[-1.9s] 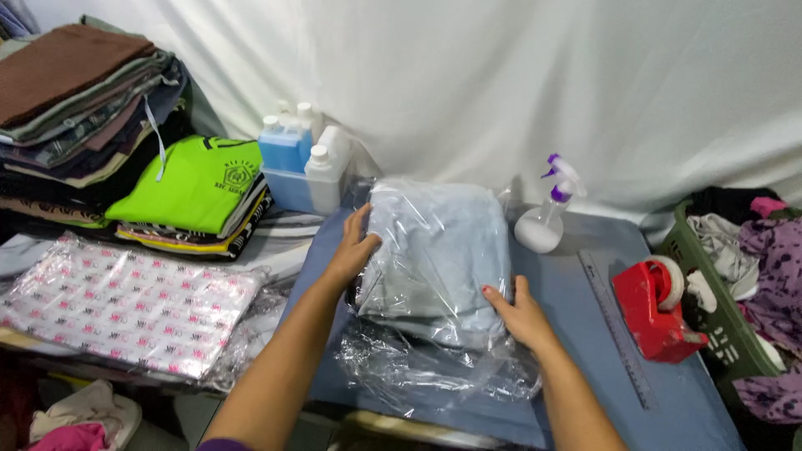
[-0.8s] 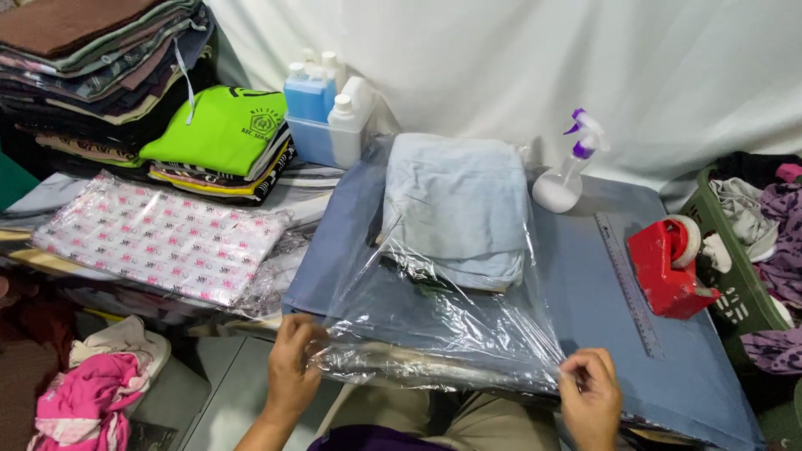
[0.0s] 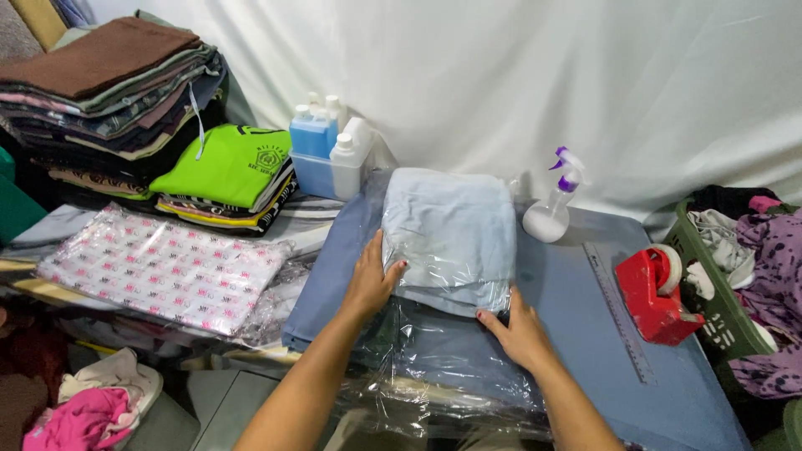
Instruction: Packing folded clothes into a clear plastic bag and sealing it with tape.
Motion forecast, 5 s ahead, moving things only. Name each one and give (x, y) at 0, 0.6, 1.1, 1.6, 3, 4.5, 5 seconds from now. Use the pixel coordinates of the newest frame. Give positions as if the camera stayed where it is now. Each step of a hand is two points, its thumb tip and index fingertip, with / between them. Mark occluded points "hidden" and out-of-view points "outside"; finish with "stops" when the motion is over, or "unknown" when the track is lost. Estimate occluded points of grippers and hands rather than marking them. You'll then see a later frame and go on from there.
left hand: (404, 262)/(375, 230) (426, 384)/(423, 371) (457, 358)/(451, 354) (473, 386)/(470, 378) (457, 262)/(464, 222) (439, 295)/(473, 258) (439, 297)/(475, 273)
right hand: (480, 313)/(514, 285) (482, 397)/(486, 387) (447, 368)/(441, 358) (425, 298)/(404, 253) (430, 283)/(411, 258) (474, 338)/(486, 308) (548, 265)/(543, 280)

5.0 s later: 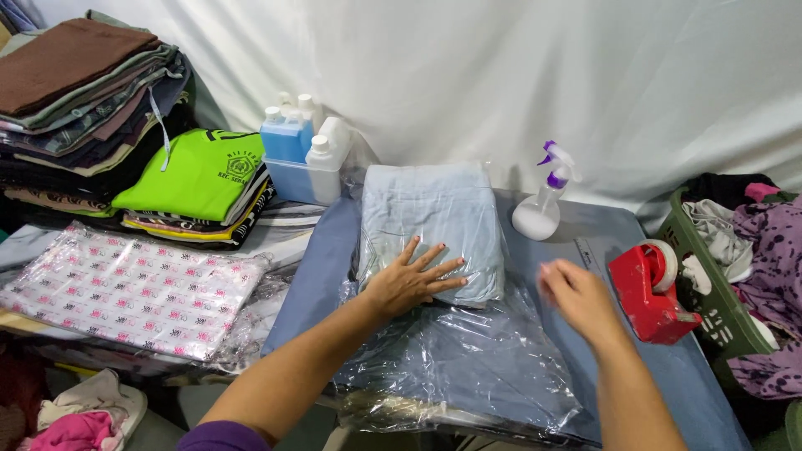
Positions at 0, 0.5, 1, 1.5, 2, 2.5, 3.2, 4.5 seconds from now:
left hand: (432, 306)/(468, 281) (421, 300)/(457, 281) (415, 301)/(451, 293) (366, 281)/(322, 240) (366, 277)/(355, 286) (361, 295)/(352, 304) (371, 294)/(408, 278) (342, 331)/(303, 307)
right hand: (544, 270)/(540, 286) (490, 320)/(509, 336) (456, 248)/(443, 230) (410, 288)/(395, 258) (405, 301)/(394, 260) (414, 297)/(379, 288) (413, 314)/(393, 309) (399, 335)/(380, 307)

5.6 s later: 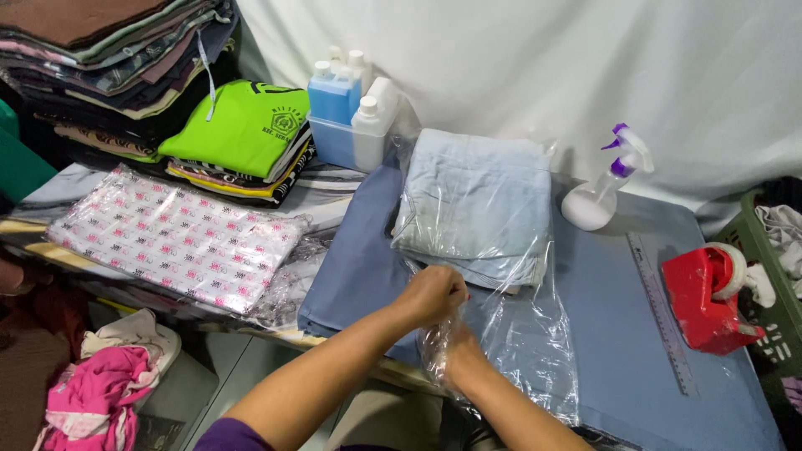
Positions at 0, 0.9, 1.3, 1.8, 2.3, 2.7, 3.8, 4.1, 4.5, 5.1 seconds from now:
clear plastic bag of folded clothes: (476, 238) (473, 235) (473, 232) (469, 228) stops
clear plastic ruler: (660, 313) (660, 313) (660, 313) (660, 313) (660, 313) (660, 313) (660, 313) (660, 313) (655, 298) (623, 307)
left hand: (463, 292)/(460, 295) (436, 312)/(461, 287) (456, 331)/(475, 318) (451, 336)/(492, 290) (455, 333)/(505, 312) (451, 342)/(461, 287) (433, 345)/(460, 298) (434, 353)/(449, 328) (416, 386)/(453, 328) (421, 375)/(453, 333)
right hand: (432, 336)/(431, 331) (442, 399)/(422, 367) (483, 359)/(472, 349) (530, 339)/(572, 338) (522, 316)/(517, 325) (467, 302)/(466, 303) (466, 341)/(442, 324) (473, 353)/(458, 342) (629, 317)/(643, 294) (630, 345)/(652, 328)

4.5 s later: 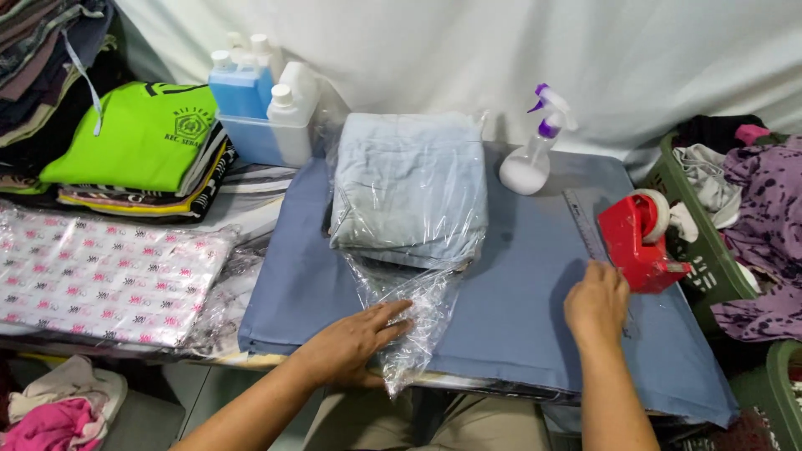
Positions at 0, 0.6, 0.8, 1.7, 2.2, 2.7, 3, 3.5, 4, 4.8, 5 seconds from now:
clear plastic ruler: (598, 261) (571, 272) (556, 259) (409, 331) (423, 333) (423, 338) (424, 325) (421, 316) (420, 300) (418, 286) (417, 283)
left hand: (382, 389)/(412, 323) (386, 376)/(413, 327) (397, 372)/(410, 328) (396, 359)/(398, 345) (402, 331)/(399, 317) (399, 349)/(395, 322) (392, 319)/(392, 317) (387, 309)/(383, 304) (369, 296)/(369, 288) (355, 288)/(362, 278) (352, 283)/(363, 270)
right hand: (578, 281)/(587, 257) (582, 307)/(599, 288) (563, 306)/(570, 281) (460, 352)/(443, 332) (441, 342)/(450, 333) (427, 350)/(422, 325) (433, 330)/(431, 320) (451, 337)/(448, 314) (465, 314)/(465, 304) (473, 299)/(466, 281) (471, 300)/(462, 276)

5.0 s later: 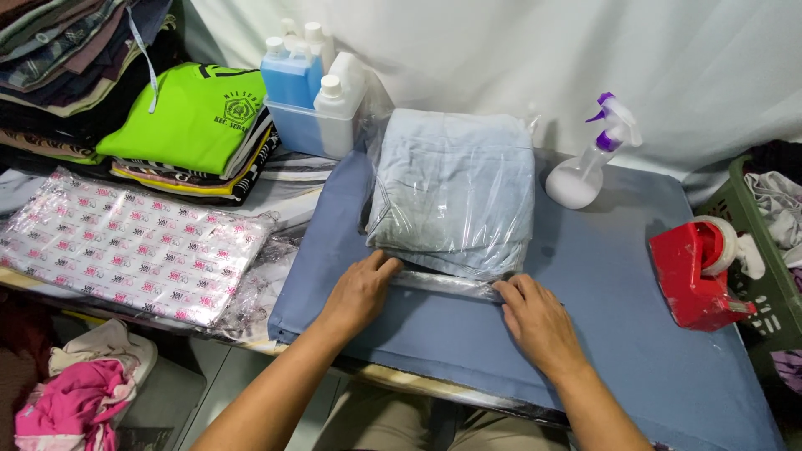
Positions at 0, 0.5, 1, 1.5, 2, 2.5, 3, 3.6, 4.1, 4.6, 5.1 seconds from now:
clear plastic ruler: (451, 287) (452, 291) (451, 283) (449, 287) (451, 291) (454, 308) (466, 312) (460, 295) (461, 299) (460, 293) (456, 294)
left hand: (383, 278)/(394, 267) (383, 291)/(390, 276) (378, 281)/(390, 267) (382, 293)/(397, 271) (394, 295)/(407, 275) (442, 305)/(444, 294) (436, 308)/(447, 292) (433, 298)/(445, 281) (428, 299)/(437, 278) (426, 295)/(436, 275) (448, 302)/(424, 282)
right hand: (504, 309)/(497, 283) (508, 315)/(498, 286) (515, 307)/(501, 282) (506, 315)/(489, 289) (504, 319)/(491, 291) (497, 325)/(505, 310) (509, 336)/(520, 318) (512, 323)/(498, 296) (510, 327)/(498, 296) (515, 315)/(504, 298) (502, 315)/(516, 308)

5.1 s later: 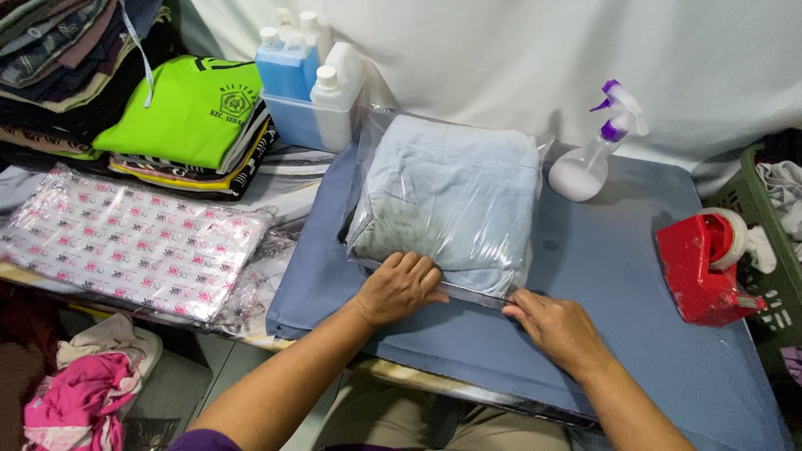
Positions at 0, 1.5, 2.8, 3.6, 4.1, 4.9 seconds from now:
clear plastic ruler: (457, 291) (451, 298) (468, 301) (487, 285) (516, 285) (516, 288)
left hand: (449, 298)/(424, 278) (375, 285)/(372, 275) (399, 294)/(416, 266) (414, 275)/(416, 263) (424, 282)/(426, 273) (413, 293)/(419, 272)
right hand: (505, 312)/(519, 305) (502, 329)/(510, 304) (529, 338)/(537, 307) (538, 307)/(537, 299) (449, 287)/(459, 270) (450, 280)/(461, 278)

